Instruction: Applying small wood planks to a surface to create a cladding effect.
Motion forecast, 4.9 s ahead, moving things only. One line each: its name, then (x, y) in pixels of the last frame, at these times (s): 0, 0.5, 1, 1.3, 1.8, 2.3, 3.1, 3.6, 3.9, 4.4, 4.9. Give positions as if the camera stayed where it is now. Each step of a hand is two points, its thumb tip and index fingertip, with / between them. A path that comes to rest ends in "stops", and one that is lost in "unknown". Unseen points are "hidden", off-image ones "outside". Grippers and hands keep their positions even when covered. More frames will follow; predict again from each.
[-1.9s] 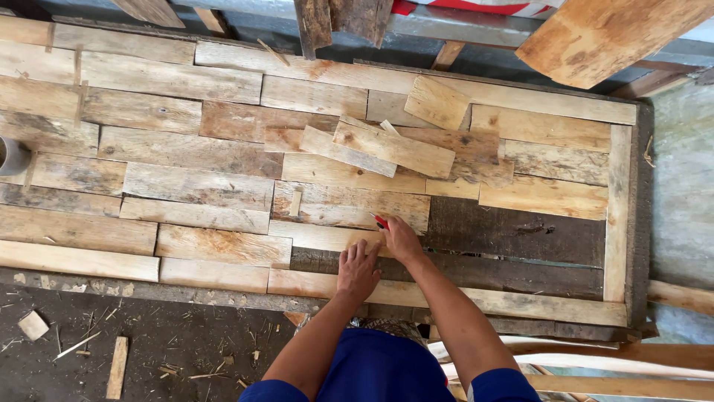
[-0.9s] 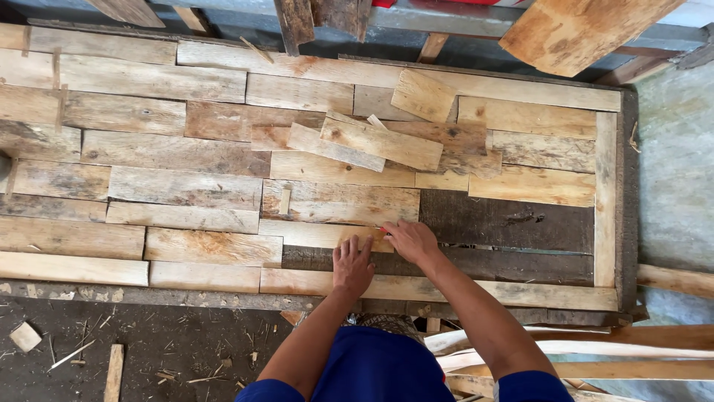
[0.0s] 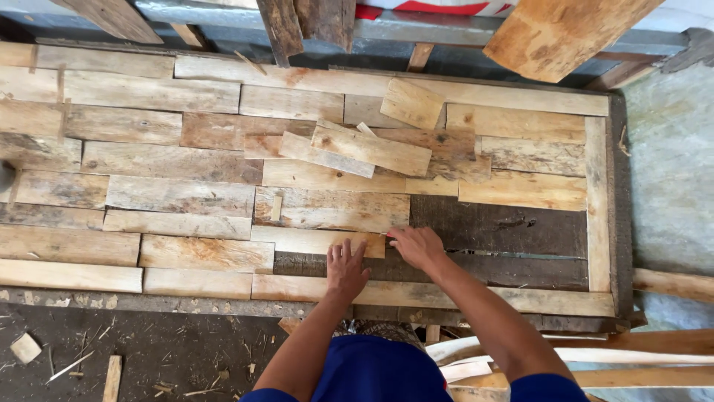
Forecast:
red utility knife: (388, 234) (369, 234) (386, 235) (388, 232) (380, 220) (399, 245) (408, 232) (412, 235) (412, 242) (420, 235) (446, 215)
left hand: (369, 271)/(363, 240) (369, 269)/(363, 238) (367, 270)/(364, 240) (365, 271)/(362, 240) (362, 270)/(361, 240) (360, 264)/(359, 240) (343, 250)/(334, 222) (336, 251)/(331, 224) (336, 253)/(331, 226) (341, 244)/(334, 217) (377, 236)/(367, 211)
right hand: (394, 243)/(394, 232) (374, 243)/(376, 234) (391, 245)/(394, 238) (388, 240)/(394, 233) (372, 224)/(378, 224) (396, 251)/(401, 243) (401, 232)/(408, 224) (404, 236)/(407, 232) (405, 242)/(415, 233) (414, 238)/(417, 232) (439, 217)/(439, 213)

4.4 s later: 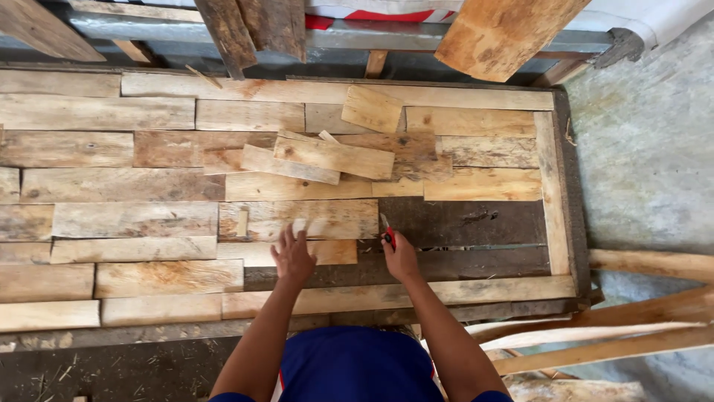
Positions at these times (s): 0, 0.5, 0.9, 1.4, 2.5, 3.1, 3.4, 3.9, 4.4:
red utility knife: (389, 236) (410, 213) (397, 209) (416, 127) (443, 168) (445, 209) (443, 208) (451, 204) (442, 219)
short yellowish wood piece: (371, 109) (371, 109) (371, 109) (371, 109) (399, 170) (406, 218) (405, 216) (418, 218) (393, 230)
left hand: (313, 257)/(302, 232) (348, 244)/(334, 221) (356, 237)/(343, 225) (360, 149)/(349, 136) (370, 181)/(366, 173) (379, 239)/(377, 220) (376, 236)/(376, 220) (404, 219)/(394, 201) (408, 245)/(412, 225)
right hand: (383, 239)/(385, 233) (404, 216)/(404, 211) (392, 213)/(389, 208) (406, 125)/(406, 123) (427, 167)/(427, 166) (432, 213)/(435, 211) (432, 212)/(435, 210) (440, 209)/(440, 207) (440, 225)/(443, 216)

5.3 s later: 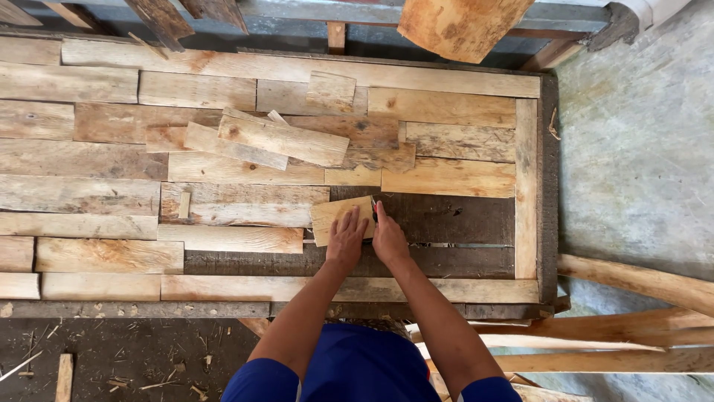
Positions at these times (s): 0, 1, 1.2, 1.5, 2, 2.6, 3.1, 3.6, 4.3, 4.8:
red utility knife: (376, 212) (375, 211) (376, 211) (378, 220) (385, 228) (374, 210) (374, 209) (377, 224) (382, 235) (390, 234)
left hand: (356, 240)/(365, 217) (356, 240)/(365, 217) (356, 240)/(366, 218) (356, 239)/(365, 217) (355, 240)/(365, 218) (356, 238)/(365, 218) (355, 239)/(365, 217) (355, 238)/(365, 218) (354, 241)/(365, 218) (351, 221)/(351, 197)
right hand: (376, 225)/(381, 200) (376, 222)/(381, 199) (377, 222)/(382, 199) (381, 235)/(383, 210) (386, 247)/(389, 223) (375, 222)/(381, 200) (376, 222)/(382, 199) (379, 242)/(383, 217) (381, 252)/(386, 228) (382, 239)/(390, 229)

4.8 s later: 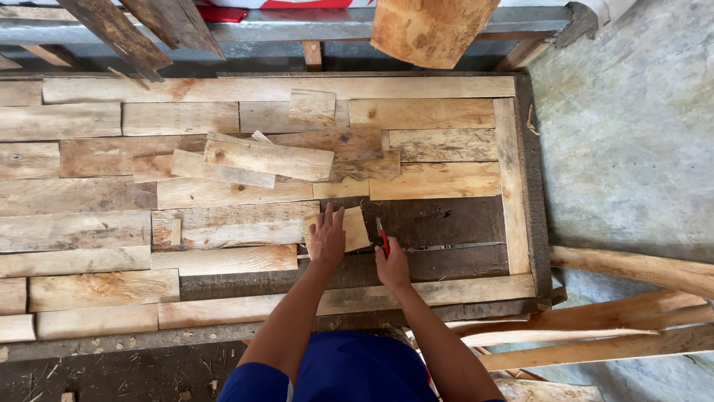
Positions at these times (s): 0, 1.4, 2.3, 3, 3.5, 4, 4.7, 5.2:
red utility knife: (384, 241) (406, 222) (399, 220) (393, 220) (390, 222) stops
short yellowish wood piece: (337, 231) (364, 218) (358, 218) (355, 217) stops
left hand: (345, 232)/(342, 208) (325, 235)/(318, 226) (321, 242)/(322, 220) (324, 240)/(325, 219) (322, 239)/(325, 220) (322, 238)/(324, 220) (338, 235)/(333, 213) (354, 240)/(356, 213)
right hand: (377, 247)/(383, 237) (391, 225)/(395, 222) (384, 224)/(389, 220) stops

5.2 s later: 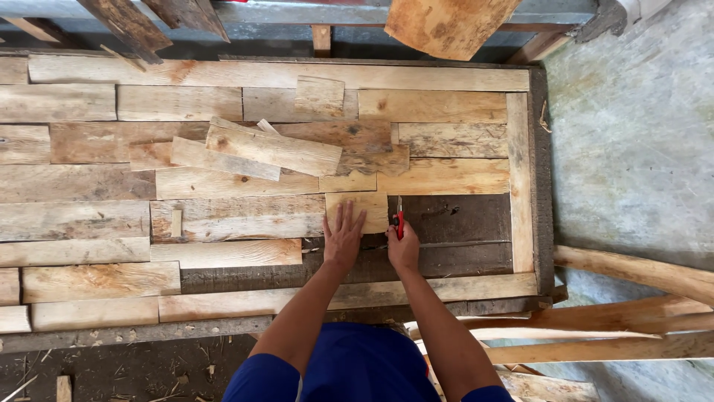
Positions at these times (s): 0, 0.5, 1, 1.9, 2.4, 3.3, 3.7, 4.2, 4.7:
red utility knife: (399, 223) (399, 223) (398, 223) (382, 212) stops
right hand: (391, 225)/(393, 216) (392, 225)/(393, 217) (391, 226)/(394, 218) (382, 226)/(388, 201) stops

